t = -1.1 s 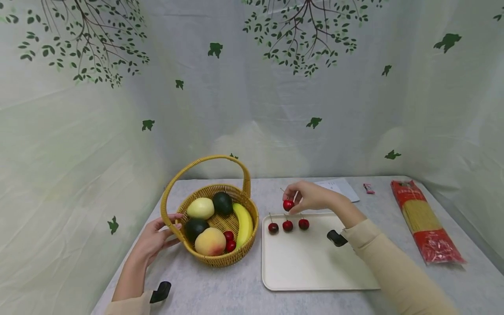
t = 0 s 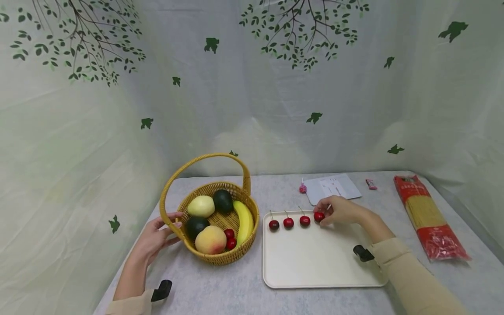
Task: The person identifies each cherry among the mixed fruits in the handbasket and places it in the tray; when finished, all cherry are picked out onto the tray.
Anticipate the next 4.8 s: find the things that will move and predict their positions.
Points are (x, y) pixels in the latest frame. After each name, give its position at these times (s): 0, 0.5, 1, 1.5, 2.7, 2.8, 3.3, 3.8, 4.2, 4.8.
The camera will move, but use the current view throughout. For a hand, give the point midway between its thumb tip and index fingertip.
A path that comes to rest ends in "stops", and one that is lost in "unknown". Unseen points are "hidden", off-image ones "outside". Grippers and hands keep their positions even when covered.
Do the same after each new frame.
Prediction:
right hand: (310, 220) (310, 221) (311, 222) (306, 211) (211, 217) (208, 220) (209, 226) (212, 230) (215, 233) (218, 234)

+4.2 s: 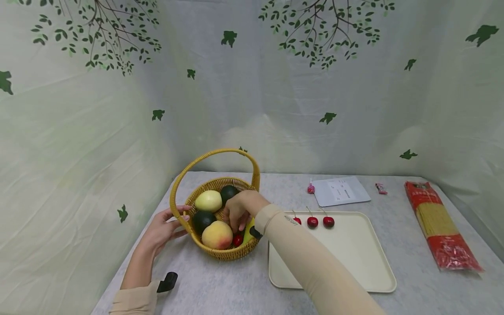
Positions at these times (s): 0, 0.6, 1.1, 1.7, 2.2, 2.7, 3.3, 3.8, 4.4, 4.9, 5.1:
red cherry: (238, 231) (238, 230) (237, 225) (242, 211) (263, 204) (293, 202) (334, 210) (343, 219) stops
right hand: (224, 229) (227, 230) (226, 224) (233, 214) (255, 207) (285, 205) (325, 211) (333, 220) (332, 222) (331, 221) (330, 218)

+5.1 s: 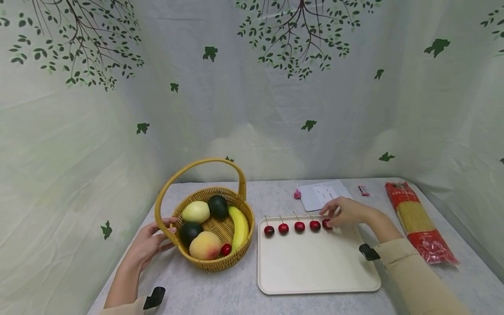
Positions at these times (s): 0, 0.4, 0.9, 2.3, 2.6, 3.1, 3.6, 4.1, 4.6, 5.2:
red cherry: (226, 249) (226, 249) (226, 249) (226, 249) (226, 251) (226, 250) (227, 248) (226, 244) (225, 230) (246, 210)
right hand: (315, 221) (304, 211) (260, 209) (209, 243) (211, 247) (216, 251) (218, 251) (218, 245) (217, 230) (239, 211)

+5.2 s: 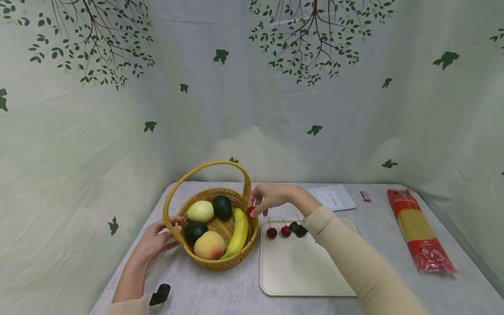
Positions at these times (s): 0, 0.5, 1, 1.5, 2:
red cherry: (251, 212) (279, 203) (312, 203) (337, 210) (345, 222)
right hand: (245, 213) (271, 204) (305, 204) (327, 209) (335, 222)

